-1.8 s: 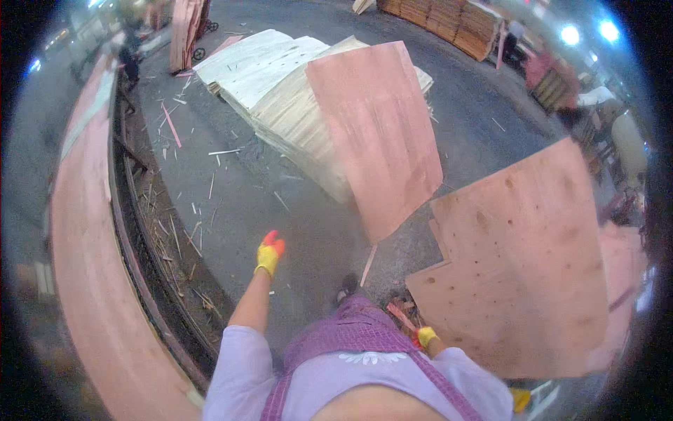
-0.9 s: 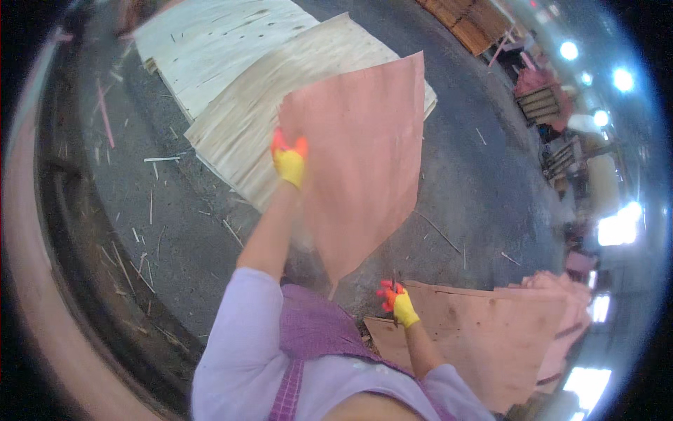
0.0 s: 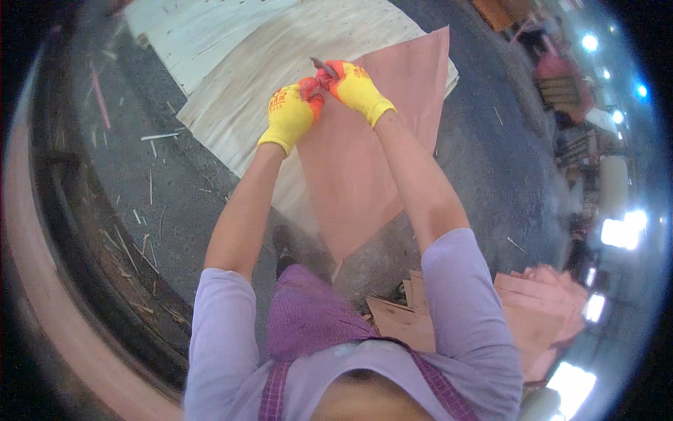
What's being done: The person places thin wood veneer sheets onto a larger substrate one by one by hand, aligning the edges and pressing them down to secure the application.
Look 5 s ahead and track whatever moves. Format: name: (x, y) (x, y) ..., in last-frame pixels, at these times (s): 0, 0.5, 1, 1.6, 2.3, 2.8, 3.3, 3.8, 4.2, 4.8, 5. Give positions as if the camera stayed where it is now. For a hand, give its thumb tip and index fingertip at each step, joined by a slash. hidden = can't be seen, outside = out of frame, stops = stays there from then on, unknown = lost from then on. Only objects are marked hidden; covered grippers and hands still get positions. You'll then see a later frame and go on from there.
utility knife: (324, 68) (412, 88) (373, 289) (301, 337) (311, 362) (322, 386) (315, 383) (314, 379) (303, 363) (305, 362) (272, 358)
plain pink veneer sheet: (370, 147) (397, 155) (484, 144) stops
wide pink veneer strip: hidden (350, 274) (232, 402) (340, 420) (350, 417) (337, 420) (322, 399) (313, 383) (310, 376) (303, 384) (295, 391)
left hand: (320, 97)/(318, 89) (291, 270)/(292, 263) outside outside outside outside (346, 410)/(346, 409) (358, 415)/(361, 415) (361, 417)/(363, 416) (323, 402)/(309, 400) (323, 403)/(311, 399)
right hand: (325, 77)/(325, 74) (412, 102)/(413, 80) (358, 285)/(353, 272) (273, 338)/(277, 335) (300, 369)/(298, 366) (314, 394)/(306, 392) (309, 384)/(313, 383) (306, 380)/(309, 380) (301, 366)/(303, 363) (302, 369)/(303, 361) (272, 361)/(272, 358)

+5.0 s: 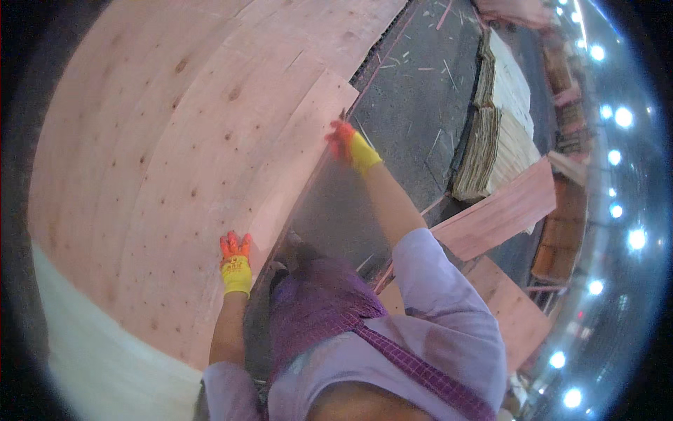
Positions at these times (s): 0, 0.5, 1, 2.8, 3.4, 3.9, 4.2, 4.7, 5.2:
utility knife: (341, 124) (322, 141) (329, 149) outside (297, 416) outside outside hidden hidden
wide pink veneer strip: (276, 189) (274, 192) outside stops
knotted pink veneer sheet: (458, 347) (458, 347) (458, 347) (458, 347) (458, 347) (458, 347) (459, 346) (460, 323) (457, 314)
left hand: (243, 258)/(246, 236) (242, 249)/(247, 231) (241, 247)/(247, 228) (336, 228)/(358, 222) (353, 258)/(364, 242) (399, 361)/(414, 356) (411, 397)/(427, 390) (424, 382)/(424, 378) (431, 373)/(431, 370)
right hand: (342, 123)/(333, 130) (317, 145)/(312, 157) (317, 158)/(319, 161) outside (302, 416)/(301, 414) outside outside outside/(446, 420) (430, 399)/(442, 402)

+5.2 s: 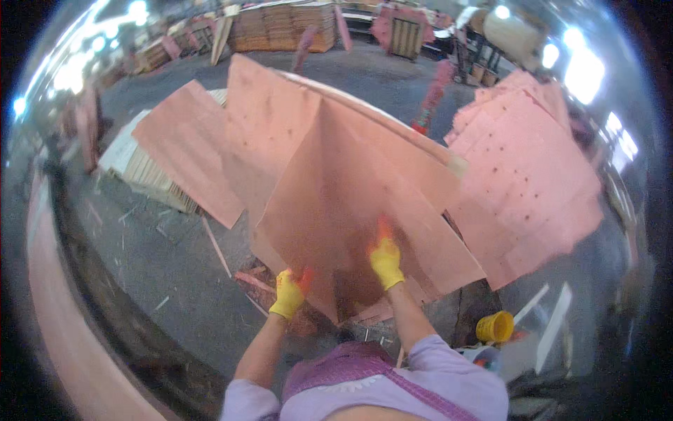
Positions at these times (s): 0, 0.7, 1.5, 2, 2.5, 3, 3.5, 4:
knotted pink veneer sheet: (294, 200) (274, 205) (215, 259) (231, 195) (145, 324) hidden outside outside
left hand: (307, 272)/(304, 272) (260, 291)/(254, 298) (229, 355)/(229, 345) (257, 358)/(240, 349) outside unknown
right hand: (372, 245)/(381, 220) (277, 232)/(284, 215) (231, 280)/(228, 268) (282, 283)/(277, 285) (186, 331)/(182, 330) unknown

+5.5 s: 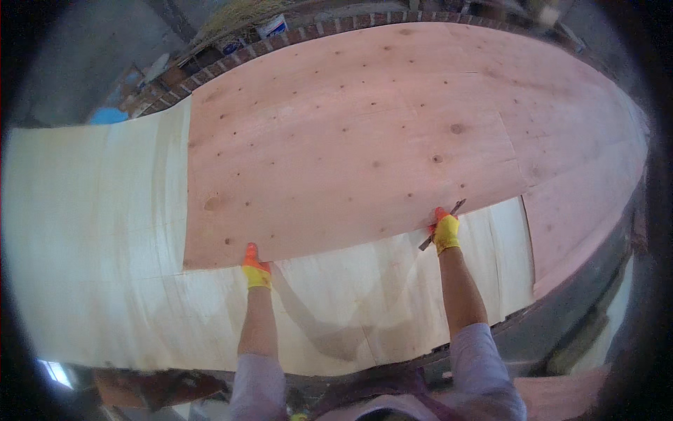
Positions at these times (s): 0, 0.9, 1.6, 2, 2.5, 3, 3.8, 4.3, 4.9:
utility knife: (442, 224) (444, 223) (450, 225) (438, 325) (437, 388) (407, 419) hidden hidden hidden
knotted pink veneer sheet: (342, 142) (364, 146) (375, 152) (346, 141) stops
left hand: (252, 248)/(252, 241) (247, 240)/(252, 236) (258, 228)/(262, 222) (223, 331)/(208, 327) (192, 350)/(196, 344) (217, 361)/(211, 356) (401, 380)/(402, 365) (431, 383)/(439, 366) (502, 383)/(514, 369)
right hand: (440, 207)/(443, 209) (442, 206)/(443, 207) (443, 229)/(446, 227) (445, 318)/(444, 307) (442, 381)/(442, 372) (401, 419)/(407, 412) unknown

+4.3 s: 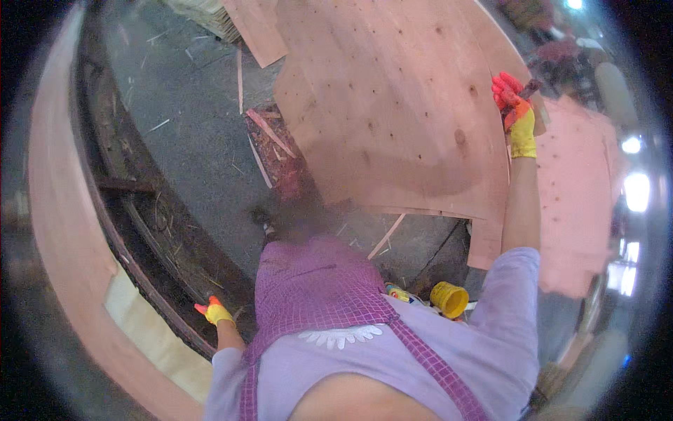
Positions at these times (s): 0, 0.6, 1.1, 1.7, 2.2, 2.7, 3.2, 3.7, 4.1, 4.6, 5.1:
utility knife: (523, 95) hidden hidden hidden (351, 242) (381, 202) (249, 168) (199, 156) hidden hidden hidden
knotted pink veneer sheet: (389, 111) (363, 83) (338, 74) (295, 103) (273, 139) (268, 113) (92, 233) (206, 291) (202, 284) (210, 283) (208, 281)
left hand: (211, 297)/(194, 303) (184, 192)/(169, 190) (282, 43)/(289, 45) (235, 103)/(243, 101) (214, 164)/(217, 159) (250, 102)/(246, 89) (121, 316)/(109, 312) (255, 258)/(253, 258) (256, 262)/(255, 259) (299, 374)/(303, 383) (330, 363)/(331, 365)
right hand: (508, 89)/(501, 78) (450, 100)/(462, 88) (336, 144)/(339, 121) (286, 200)/(285, 175) (316, 244)/(301, 219) (377, 208)/(357, 183) (235, 159)/(200, 166) (213, 164)/(201, 160) (226, 195)/(225, 201) (223, 193)/(221, 198) (190, 215)/(190, 218)

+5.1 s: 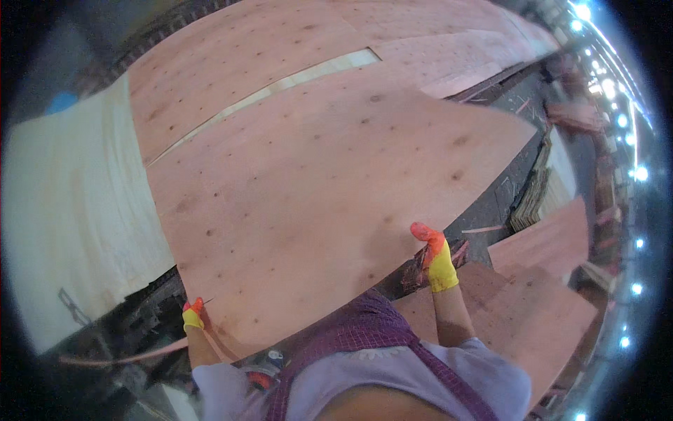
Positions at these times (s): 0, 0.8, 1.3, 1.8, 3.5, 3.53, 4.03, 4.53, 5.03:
utility knife: hidden hidden hidden hidden (416, 223) (414, 209) (352, 141) (354, 136) (352, 136)
knotted pink veneer sheet: (316, 195) (317, 182) (309, 188) (306, 189) (303, 159) (299, 160) (289, 148) (282, 138) (287, 140)
left hand: (199, 299)/(194, 297) (192, 290)/(185, 288) (205, 295)/(200, 292) (205, 298)/(200, 296) (259, 220)/(247, 197) (259, 221)/(245, 199) (242, 169)/(236, 154) (260, 119)/(251, 99) (263, 116)/(252, 101)
right hand: (425, 237)/(416, 229) (417, 231)/(406, 229) (429, 224)/(419, 223) (425, 226)/(418, 223) (408, 220)/(410, 217) (404, 209)/(409, 204) (340, 154)/(361, 128) stops

